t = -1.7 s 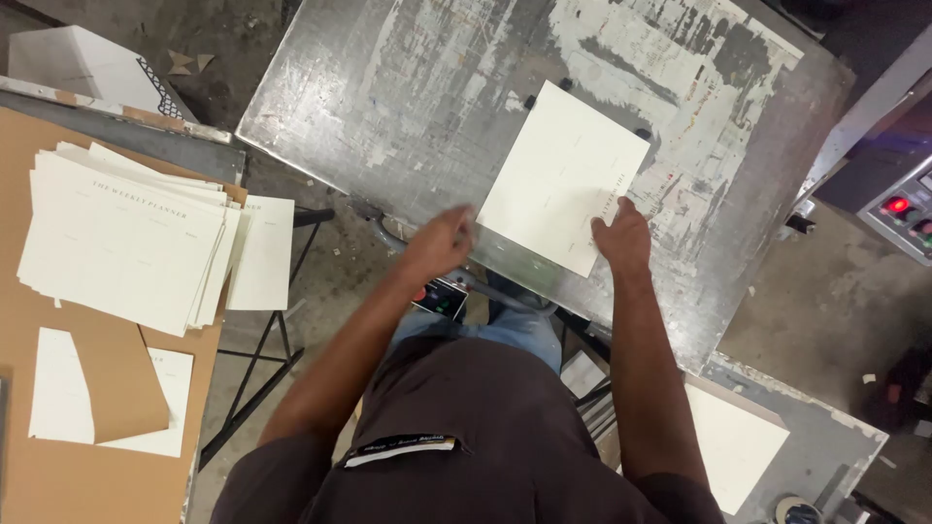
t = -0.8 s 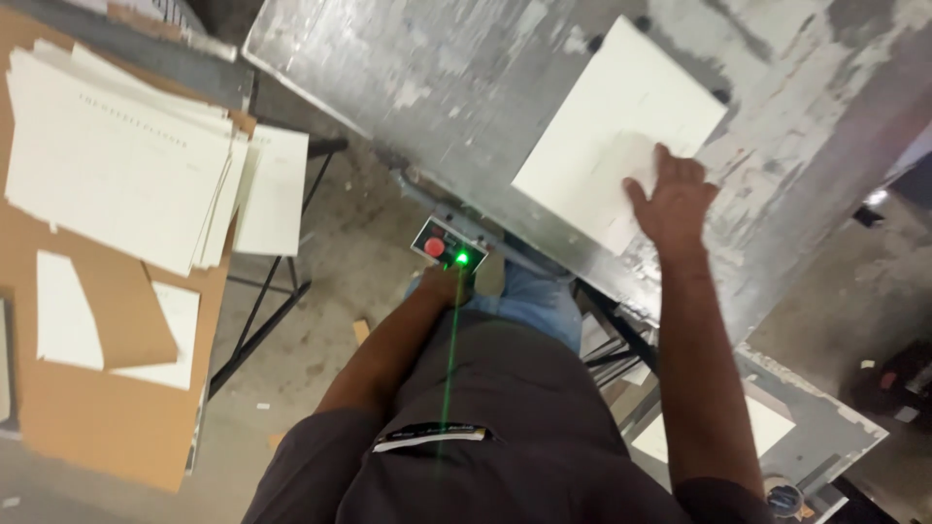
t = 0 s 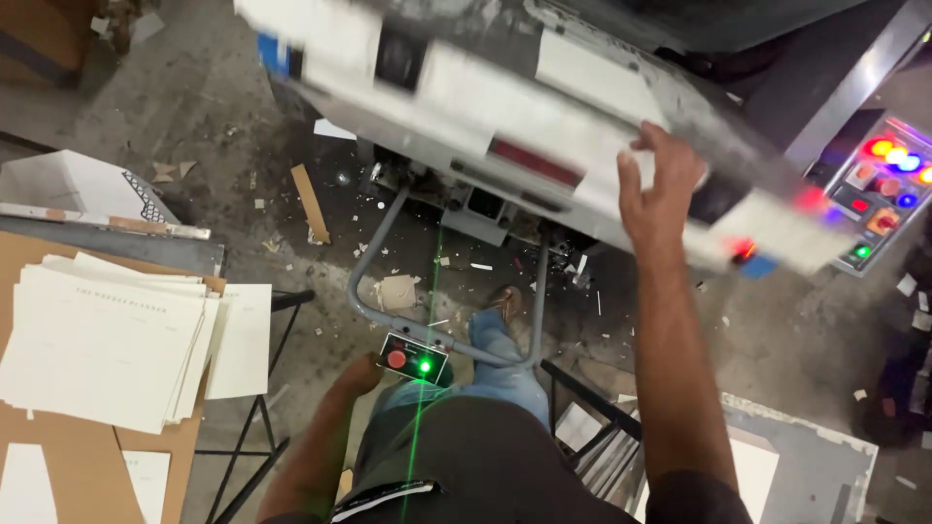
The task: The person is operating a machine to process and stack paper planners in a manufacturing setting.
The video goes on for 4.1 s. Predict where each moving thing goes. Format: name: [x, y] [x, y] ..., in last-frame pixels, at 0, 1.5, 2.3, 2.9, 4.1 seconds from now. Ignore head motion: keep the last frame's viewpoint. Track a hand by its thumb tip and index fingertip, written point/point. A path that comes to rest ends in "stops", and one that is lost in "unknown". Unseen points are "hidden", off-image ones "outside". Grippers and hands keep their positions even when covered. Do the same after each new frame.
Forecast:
bunch of white planner sheets: [600, 80] [597, 96] [521, 242] [520, 241] [119, 329]
left hand: [385, 365]/[389, 360] [449, 313]/[454, 295] [455, 283]/[445, 266] [455, 282]/[447, 270] [159, 387]/[149, 384]
right hand: [616, 161]/[637, 134] [558, 320]/[557, 308] [575, 307]/[564, 313] [556, 304]/[547, 303] [508, 348]/[506, 337]

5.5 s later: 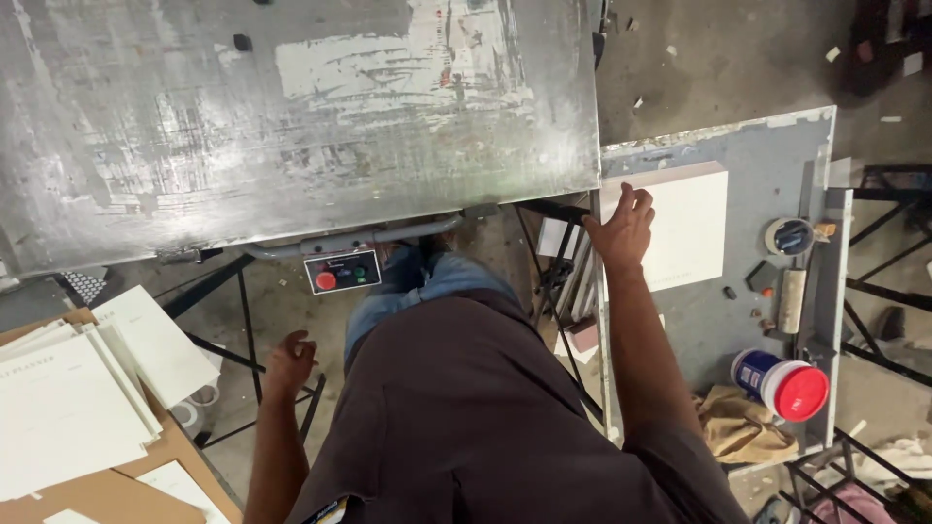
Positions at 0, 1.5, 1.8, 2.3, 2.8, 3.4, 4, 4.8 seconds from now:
bunch of white planner sheets: [670, 233] [669, 233] [671, 222] [360, 180] [379, 175] [372, 161] [378, 163] [340, 140]
left hand: [308, 343]/[306, 332] [321, 334]/[315, 320] [368, 283]/[371, 277] [394, 229]/[406, 229] [406, 249]/[417, 264] [290, 145]/[286, 139] [312, 176]/[306, 156] [254, 146]/[245, 115]
right hand: [585, 221]/[624, 185] [621, 215]/[630, 219] [683, 212]/[687, 220] [416, 261]/[413, 250] [456, 191]/[462, 165] [465, 146]/[462, 123] [463, 145]/[466, 122] [478, 144]/[471, 132]

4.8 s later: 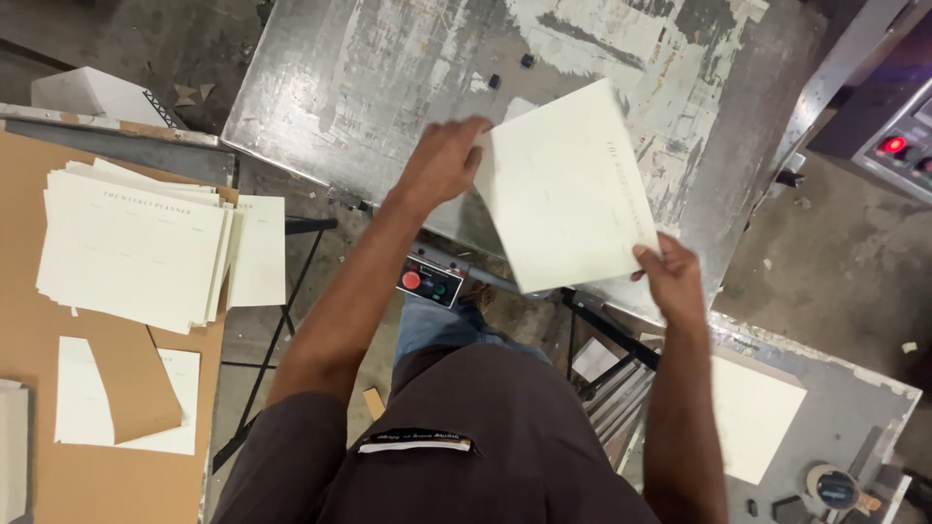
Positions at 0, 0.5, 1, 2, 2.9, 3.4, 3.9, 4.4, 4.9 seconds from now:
bunch of white planner sheets: [565, 186] [552, 176] [539, 152] [537, 151] [541, 151] [535, 147] [595, 28] hidden hidden
left hand: [477, 153]/[486, 130] [480, 221]/[479, 219] [466, 195]/[467, 177] [462, 205]/[458, 168] [438, 318]/[440, 305] [454, 314]/[443, 294] [427, 295]/[426, 276] [389, 312]/[386, 300] [400, 299]/[402, 289]
right hand: [633, 246]/[630, 234] [579, 247]/[576, 238] [567, 219]/[565, 210] [574, 203]/[581, 188] [558, 181]/[582, 172] [555, 178]/[582, 170] [633, 80]/[658, 61] [580, 347]/[589, 332] [677, 359]/[723, 350]

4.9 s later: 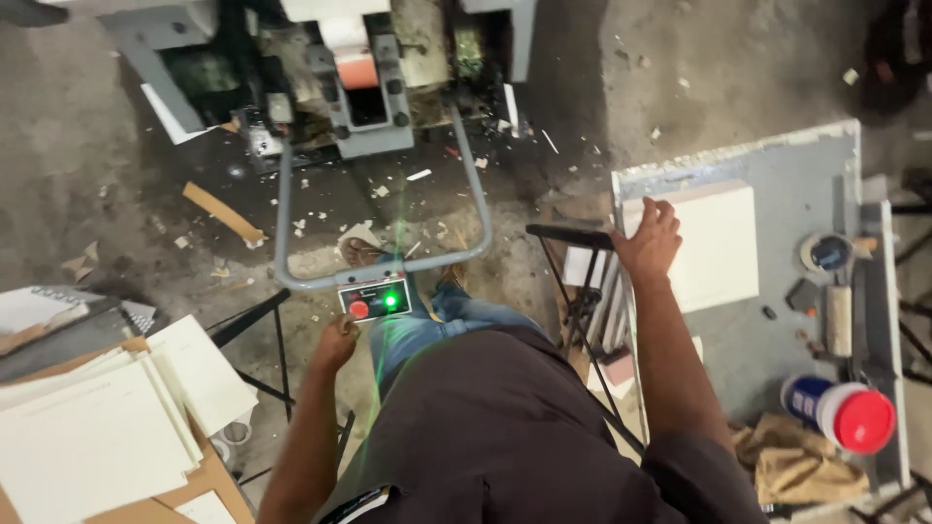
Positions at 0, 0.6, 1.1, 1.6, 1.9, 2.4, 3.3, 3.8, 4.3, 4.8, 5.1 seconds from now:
bunch of white planner sheets: hidden hidden [349, 129] [349, 129] [354, 128] [359, 127] [379, 166] [330, 215] [88, 424] [103, 440] [111, 437]
left hand: [357, 328]/[355, 317] [363, 331]/[356, 324] [361, 323]/[358, 316] [351, 238]/[323, 212] [351, 240]/[328, 217] [348, 241]/[328, 217] [331, 248]/[316, 241] [314, 283]/[311, 268] [132, 464]/[120, 466] [148, 475]/[144, 476] [152, 468]/[159, 470]
right hand: [614, 232]/[646, 199] [512, 255]/[510, 234] [465, 240]/[457, 222] [462, 176]/[464, 180] [456, 173]/[453, 184] [452, 171]/[450, 183] [467, 212]/[462, 209] [448, 242]/[440, 235] [437, 241]/[432, 234] [440, 246]/[437, 237] [447, 247]/[444, 238]

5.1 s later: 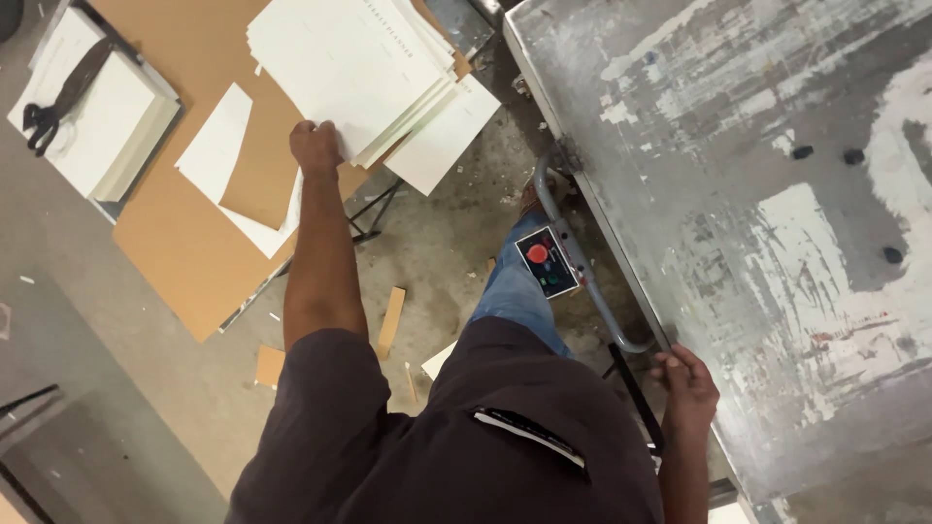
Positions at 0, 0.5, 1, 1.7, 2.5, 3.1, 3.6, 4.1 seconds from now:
bunch of white planner sheets: [347, 70] [333, 54] stops
bunch of white planner sheets: outside outside outside outside outside [805, 304] [745, 313] [811, 317]
left hand: [330, 122]/[327, 125] [379, 161]/[377, 130] [499, 243]/[511, 231] [482, 238]/[490, 228] outside [712, 331]/[701, 327] [658, 326]/[656, 341] [701, 265]/[702, 237]
right hand: [671, 360]/[673, 348] [718, 453]/[720, 456] [707, 493]/[758, 509] [705, 509]/[748, 511] outside [737, 373]/[745, 373] [705, 405]/[724, 403] [778, 395]/[802, 384]

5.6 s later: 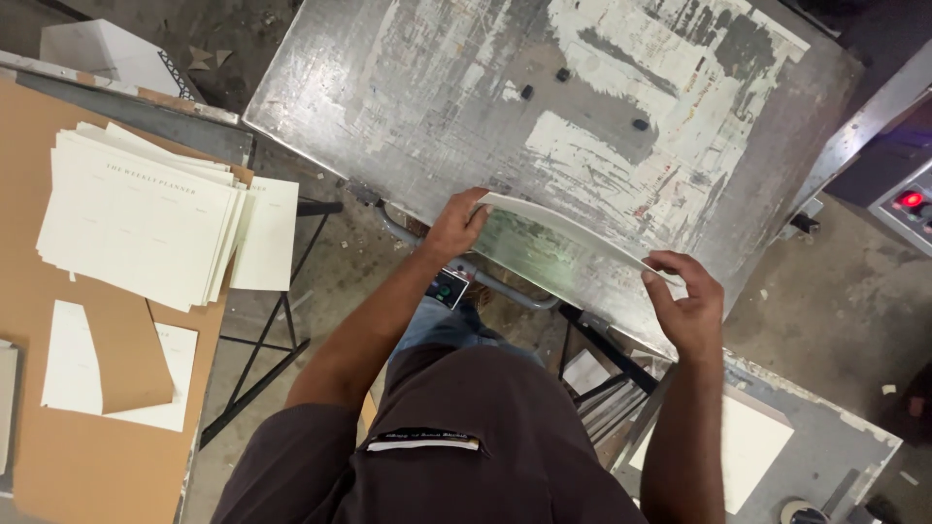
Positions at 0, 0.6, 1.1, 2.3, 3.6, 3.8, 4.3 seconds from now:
bunch of white planner sheets: [580, 240] [573, 225] [565, 190] [559, 166] [562, 164] [560, 166] [586, 130]
left hand: [489, 208]/[488, 191] [501, 175]/[514, 154] [490, 220]/[483, 200] [481, 214]/[482, 173] [454, 320]/[447, 300] stops
right hand: [650, 272]/[658, 253] [629, 284]/[624, 275] [590, 261]/[586, 252] [593, 226]/[601, 208] [583, 201]/[607, 199] [583, 201]/[605, 197] [618, 158]/[644, 159]

